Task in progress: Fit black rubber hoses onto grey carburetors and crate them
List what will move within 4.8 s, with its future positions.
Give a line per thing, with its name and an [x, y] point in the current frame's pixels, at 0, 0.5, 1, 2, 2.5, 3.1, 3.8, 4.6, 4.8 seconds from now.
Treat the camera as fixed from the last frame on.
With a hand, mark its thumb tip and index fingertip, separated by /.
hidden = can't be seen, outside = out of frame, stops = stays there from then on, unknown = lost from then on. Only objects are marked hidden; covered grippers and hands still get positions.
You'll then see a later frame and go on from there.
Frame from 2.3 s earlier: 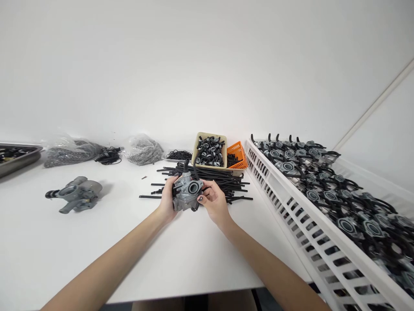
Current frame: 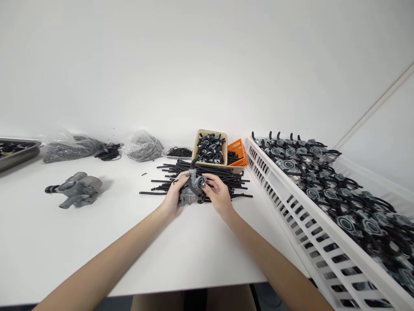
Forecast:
grey carburetor with black hose: [192, 187] [183, 179] [186, 181] [190, 184] [190, 187] [198, 212] [199, 186] outside [367, 177]
left hand: [189, 175]/[191, 174] [186, 174]/[181, 167] [189, 174]/[183, 170] [190, 176]/[188, 172] [186, 174]/[192, 170] [194, 178]/[214, 196] [192, 177]/[197, 171] [197, 182]/[201, 169] [202, 186]/[204, 174]
right hand: [202, 184]/[202, 175] [196, 192]/[195, 192] [203, 187]/[201, 190] [194, 194]/[200, 175] [196, 191]/[202, 178] [211, 184]/[207, 183] [196, 200]/[203, 171] outside [358, 185]/[358, 163]

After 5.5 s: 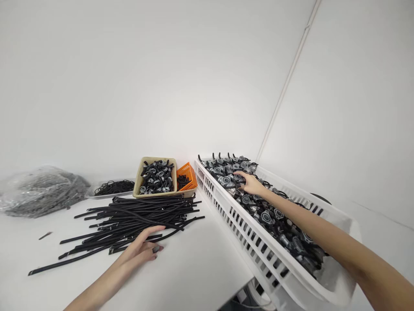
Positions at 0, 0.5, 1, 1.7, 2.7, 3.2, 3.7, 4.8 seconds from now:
grey carburetor: outside outside outside outside outside outside [85, 304] [146, 248]
metal cap with black rubber elbow: hidden hidden hidden [168, 184] [163, 215] [161, 214] [163, 212] [157, 220]
left hand: [154, 246]/[161, 229] [152, 246]/[158, 231] [150, 253]/[159, 248] [146, 257]/[152, 253] [119, 248]/[126, 246] outside [92, 276]/[71, 306] [153, 258]/[152, 231]
right hand: [240, 187]/[234, 174] [247, 187]/[245, 170] [182, 307]/outside [168, 183]/[171, 180] [161, 211]/[159, 206] [161, 212]/[159, 205] [164, 210]/[163, 204] [156, 214]/[159, 212]

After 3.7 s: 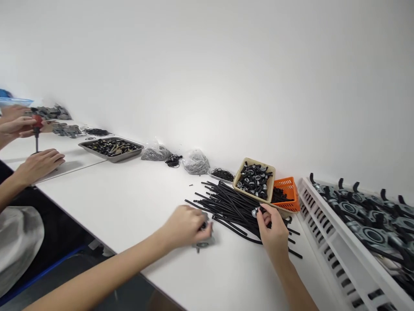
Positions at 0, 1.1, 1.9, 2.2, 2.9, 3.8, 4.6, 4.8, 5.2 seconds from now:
grey carburetor: [203, 234] [237, 230] stops
metal cap with black rubber elbow: [257, 212] [252, 215] [252, 215] [252, 219] [250, 221] [247, 220] stops
left hand: [210, 221]/[199, 228] [242, 244]/[245, 221] [241, 241]/[245, 221] [241, 241]/[245, 222] [240, 241]/[241, 224] stops
right hand: [259, 211]/[260, 204] [254, 209]/[254, 209] [251, 215]/[255, 209] [246, 218]/[253, 215] [245, 225]/[241, 218] [240, 228]/[237, 221] [245, 224]/[240, 223] [247, 223]/[239, 223] [244, 226]/[242, 223]

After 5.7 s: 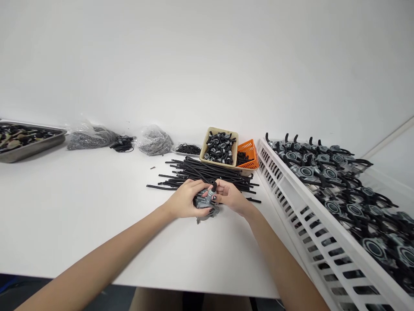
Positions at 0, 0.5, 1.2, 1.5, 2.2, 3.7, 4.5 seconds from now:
left hand: [209, 208]/[208, 195] [209, 202]/[213, 186] [208, 203]/[204, 197] [208, 203]/[209, 194] [208, 204]/[212, 190] stops
right hand: [210, 197]/[213, 192] [214, 188]/[206, 185] [214, 189]/[207, 186] [213, 189]/[209, 188] [216, 189]/[214, 189] [214, 190]/[210, 186] [213, 191]/[212, 186]

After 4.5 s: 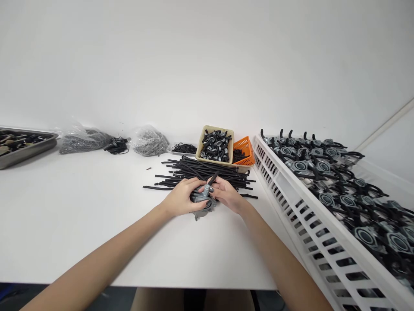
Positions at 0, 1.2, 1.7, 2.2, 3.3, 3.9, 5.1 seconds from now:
grey carburetor: [202, 200] [202, 201] [202, 202] [202, 201] [201, 203] [201, 200] [186, 183]
metal cap with black rubber elbow: [211, 182] [212, 182] [211, 185] [212, 183] [211, 185] [212, 189] [208, 190]
left hand: [206, 201]/[209, 188] [205, 202]/[209, 188] [206, 202]/[204, 194] [205, 202]/[206, 192] [203, 204]/[206, 191] [205, 209]/[208, 179] [173, 168]/[180, 171]
right hand: [209, 189]/[208, 185] [210, 191]/[211, 185] [209, 190]/[202, 187] [208, 190]/[204, 187] [204, 194]/[204, 187] [205, 191]/[216, 199] [205, 193]/[208, 196]

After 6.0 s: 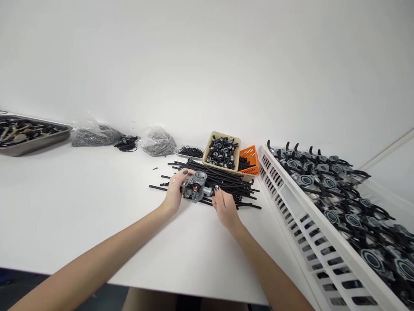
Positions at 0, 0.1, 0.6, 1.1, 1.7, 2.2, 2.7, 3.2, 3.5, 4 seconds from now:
grey carburetor: [195, 187] [195, 188] [193, 189] [196, 189] [193, 188] [209, 197] [205, 203] [203, 204] [202, 206] [209, 205]
metal cap with black rubber elbow: [215, 191] [214, 192] [212, 194] [213, 193] [214, 195] [230, 181] [230, 182] [228, 183] [228, 186] [230, 182]
left hand: [188, 173]/[196, 176] [188, 175]/[196, 177] [186, 182]/[196, 180] [192, 183]/[200, 180] [181, 169]/[191, 175] [204, 183]/[211, 183] [202, 185]/[221, 202] [202, 184]/[218, 202] [200, 184]/[216, 204] [205, 187]/[220, 202]
right hand: [216, 188]/[218, 204] [216, 188]/[217, 206] [210, 187]/[216, 206] [213, 185]/[214, 204] [210, 196]/[211, 198] [231, 181]/[229, 184] [230, 180]/[226, 183] [227, 185]/[225, 187] [224, 190]/[224, 190] [228, 183]/[224, 183]

